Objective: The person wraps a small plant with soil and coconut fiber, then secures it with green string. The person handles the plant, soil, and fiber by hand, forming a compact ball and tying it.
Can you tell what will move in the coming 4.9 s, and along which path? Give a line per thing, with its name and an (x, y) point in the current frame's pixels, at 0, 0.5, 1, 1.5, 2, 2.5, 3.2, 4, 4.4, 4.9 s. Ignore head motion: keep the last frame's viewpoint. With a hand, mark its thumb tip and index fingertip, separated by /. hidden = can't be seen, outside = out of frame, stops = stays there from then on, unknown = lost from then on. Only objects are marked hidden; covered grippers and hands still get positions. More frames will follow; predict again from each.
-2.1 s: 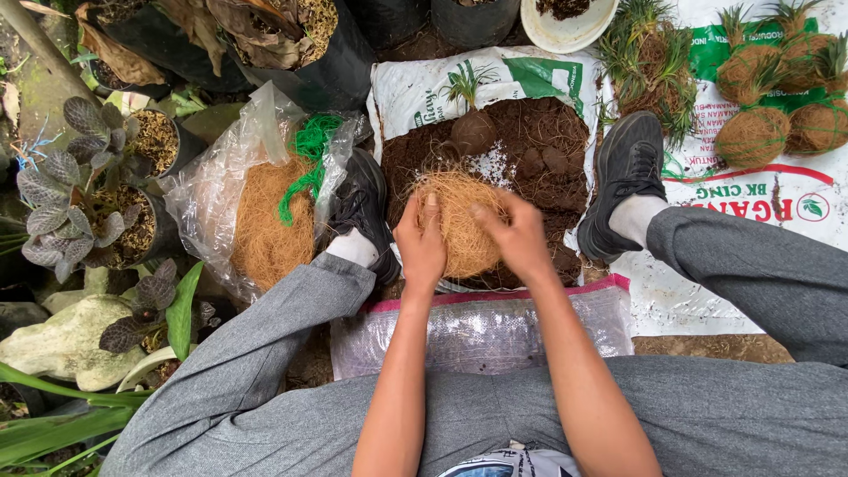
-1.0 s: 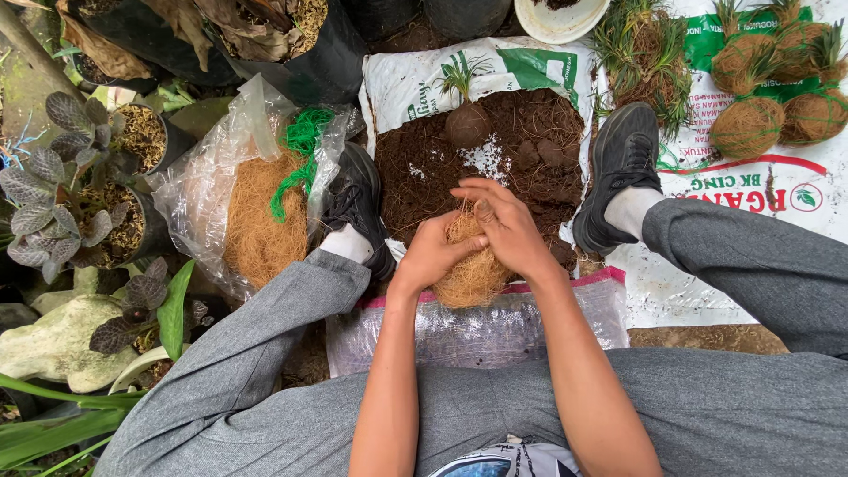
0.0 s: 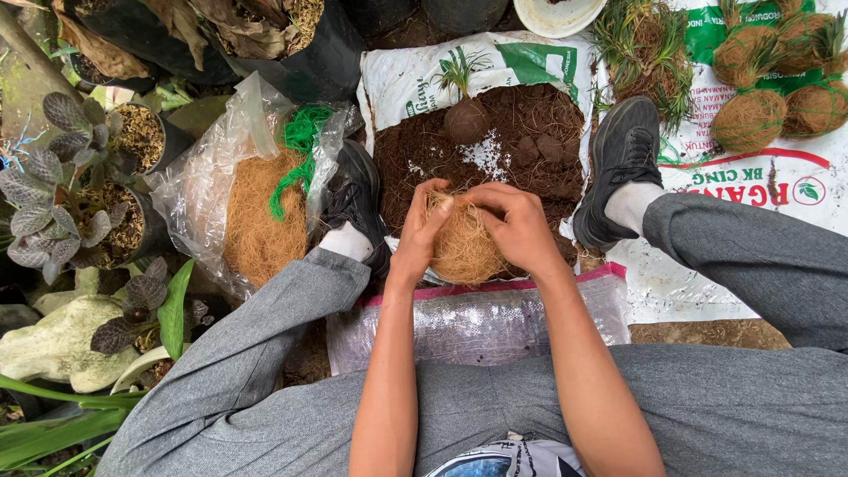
wad of coconut fiber: (465, 242) (461, 223) (464, 220) (470, 239) (449, 208) (390, 183) (471, 210) (462, 218) (468, 242) (462, 215)
left hand: (450, 203)/(448, 187) (436, 191)/(435, 191) (438, 199)/(436, 205) (438, 193)/(445, 185) (419, 195)/(418, 195) (362, 203)/(354, 195) (448, 198)/(442, 186) (426, 194)/(431, 209) (432, 199)/(435, 185) (429, 194)/(432, 206)
right hand: (473, 213)/(461, 196) (461, 207)/(482, 187) (477, 194)/(483, 194) (472, 207)/(475, 189) (469, 195)/(481, 202) (435, 249)/(440, 248) (490, 184)/(508, 173) (480, 199)/(506, 187) (466, 215)/(467, 206) (472, 193)/(491, 194)

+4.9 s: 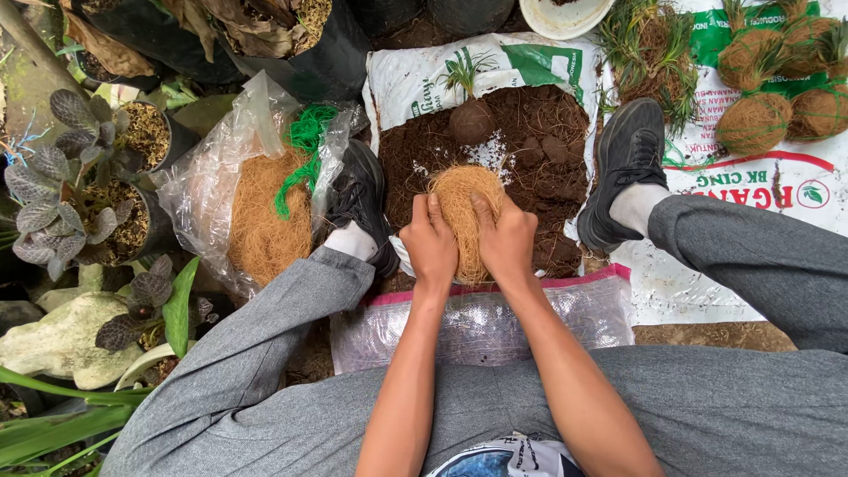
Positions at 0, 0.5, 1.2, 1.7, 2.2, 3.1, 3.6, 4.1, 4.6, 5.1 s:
wad of coconut fiber: (466, 216) (470, 218) (452, 204) (440, 210) (446, 207) (479, 214) (483, 206) (452, 187) (447, 208) (438, 191)
left hand: (433, 194)/(435, 206) (396, 187)/(405, 189) (382, 210)/(437, 184) (400, 208)/(432, 183) (405, 217)/(432, 195) (442, 197)/(445, 211) (402, 201)/(438, 189) (413, 201)/(446, 181) (415, 214)/(438, 199) (424, 198)/(440, 186)
right hand: (476, 194)/(495, 195) (492, 186)/(501, 196) (516, 175)/(544, 148) (432, 234)/(442, 212) (471, 211)/(479, 193) (514, 182)/(517, 193) (519, 174)/(525, 173) (449, 218)/(465, 180) (428, 241)/(429, 218) (440, 205)/(439, 194)

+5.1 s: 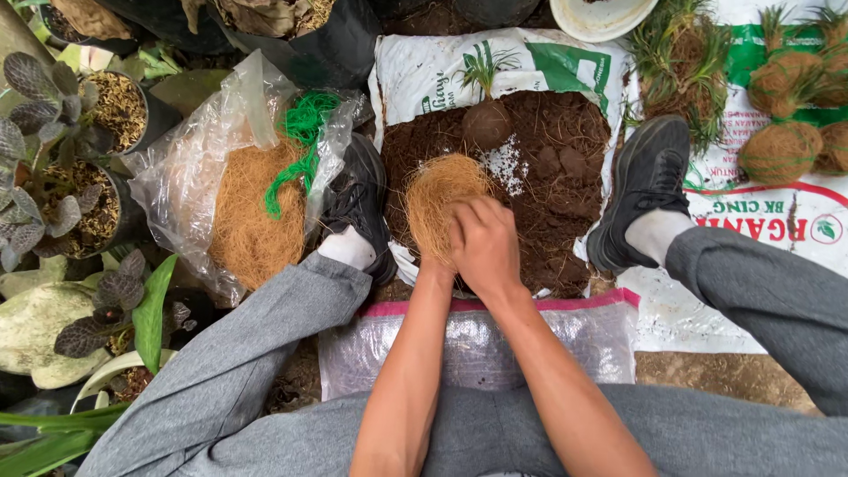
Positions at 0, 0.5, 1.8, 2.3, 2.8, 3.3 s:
wad of coconut fiber: (445, 201) (472, 185) (459, 187) (466, 201) (449, 213) (454, 219)
small plant with soil ball: (486, 118) (486, 118) (526, 125) (496, 211) (471, 243) (475, 253)
left hand: (427, 204)/(444, 192) (430, 192)/(454, 182) (416, 182)/(445, 163) (444, 197)/(468, 161) (425, 226)/(455, 203) (425, 227)/(454, 207)
right hand: (452, 223)/(450, 210) (461, 219)/(456, 198) (518, 128)/(553, 102) (462, 239)/(518, 176) (452, 282)/(484, 223) (457, 282)/(489, 224)

